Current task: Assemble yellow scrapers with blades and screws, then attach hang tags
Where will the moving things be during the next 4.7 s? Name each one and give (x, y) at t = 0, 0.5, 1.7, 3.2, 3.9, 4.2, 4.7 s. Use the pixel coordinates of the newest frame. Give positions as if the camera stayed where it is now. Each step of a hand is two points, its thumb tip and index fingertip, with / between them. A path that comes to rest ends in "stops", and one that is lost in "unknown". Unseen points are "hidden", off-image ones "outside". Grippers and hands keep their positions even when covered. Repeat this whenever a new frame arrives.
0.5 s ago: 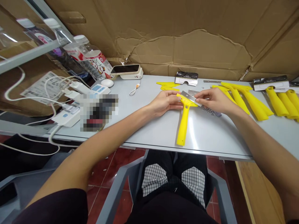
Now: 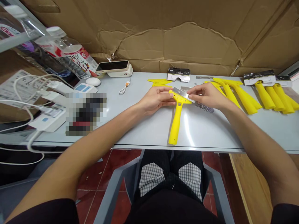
left hand: (175, 95)/(175, 90) (176, 97)/(177, 93) (178, 97)/(179, 92) (176, 95)/(175, 90) (176, 95)/(173, 87) (175, 93)/(173, 89) (173, 94)/(170, 86)

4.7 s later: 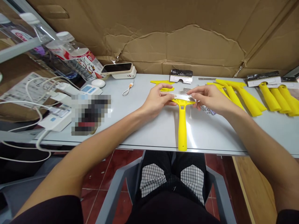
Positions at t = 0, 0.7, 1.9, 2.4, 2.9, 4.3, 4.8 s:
yellow scraper handle: (182, 124) (188, 123) (180, 122) (178, 121) (176, 122) (184, 119) (184, 120)
left hand: (175, 95)/(172, 88) (176, 97)/(176, 99) (173, 95)/(168, 88) (173, 98)/(174, 98) (173, 96)/(173, 98) (159, 93)/(164, 84) (164, 86)/(159, 83)
right hand: (186, 96)/(185, 97) (187, 96)/(187, 95) (186, 99)/(190, 89) (184, 98)/(191, 91) (183, 99)/(185, 97) (188, 96)/(191, 94) (189, 97)/(190, 95)

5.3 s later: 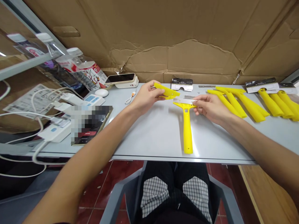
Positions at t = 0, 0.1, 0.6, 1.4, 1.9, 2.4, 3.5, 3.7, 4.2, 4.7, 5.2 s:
metal scraper blade: (184, 101) (183, 101) (184, 101) (190, 103) hidden hidden hidden hidden hidden hidden hidden
yellow blade cover plate: (166, 90) (166, 90) (170, 87) (182, 99) (185, 102) (184, 101) (185, 103) (184, 103) stops
left hand: (167, 92)/(160, 88) (165, 91)/(160, 86) (168, 91)/(163, 85) (176, 93)/(174, 94) (178, 97)/(173, 98) (176, 96)/(174, 99) (178, 100)/(173, 99) (179, 101)/(173, 100) (177, 101)/(169, 99) stops

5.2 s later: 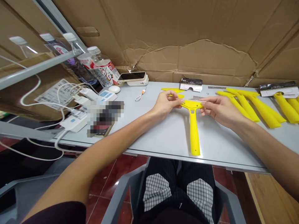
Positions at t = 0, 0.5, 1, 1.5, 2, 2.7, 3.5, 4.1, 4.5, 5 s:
left hand: (186, 101)/(176, 99) (186, 101)/(176, 99) (186, 100)/(176, 99) (184, 100)/(176, 100) (184, 101)/(176, 99) (186, 102)/(177, 100) (186, 103)/(186, 106) (186, 100)/(186, 102) (186, 101)/(186, 100) (186, 99)/(188, 98)

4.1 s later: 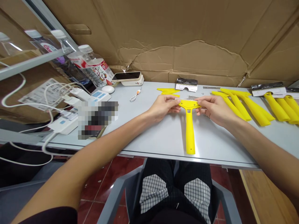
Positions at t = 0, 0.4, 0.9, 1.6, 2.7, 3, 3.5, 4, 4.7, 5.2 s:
small purple-handled screwdriver: hidden hidden hidden hidden hidden hidden (216, 117) (213, 102) (208, 105) hidden
right hand: (193, 103)/(195, 104) (190, 104)/(192, 103) (191, 104)/(193, 103) (191, 106)/(194, 102) (193, 106)/(195, 103) (193, 103)/(195, 105) (210, 111)/(211, 110) (214, 104)/(210, 104) (213, 108)/(208, 111) (207, 112)/(203, 115)

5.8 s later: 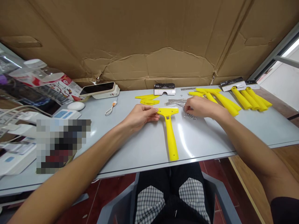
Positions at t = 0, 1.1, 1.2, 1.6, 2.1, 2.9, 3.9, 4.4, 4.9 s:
yellow scraper handle: (171, 133) (175, 136) (176, 137) (177, 137) (177, 137) (177, 137) (177, 137) (172, 129) (173, 130)
metal scraper blade: (168, 107) (168, 109) (167, 109) (165, 110) (164, 111) (163, 111) (163, 111) (168, 105) (168, 105)
small metal screw: hidden (174, 108) (172, 110) (170, 112) (168, 113) (168, 114) (166, 114) (161, 109) (161, 110)
left hand: (159, 109)/(159, 113) (163, 111)/(163, 116) (163, 112)/(163, 116) (165, 112)/(164, 117) (165, 111)/(165, 117) (167, 112)/(166, 117) (166, 112)/(165, 116) (159, 107)/(161, 110) (159, 107)/(160, 111)
right hand: (189, 112)/(188, 115) (174, 109)/(173, 111) (172, 110)/(172, 112) (172, 111)/(170, 114) (169, 112)/(168, 115) (167, 113)/(169, 116) (173, 113)/(165, 115) (190, 105)/(189, 105) (192, 112)/(193, 114)

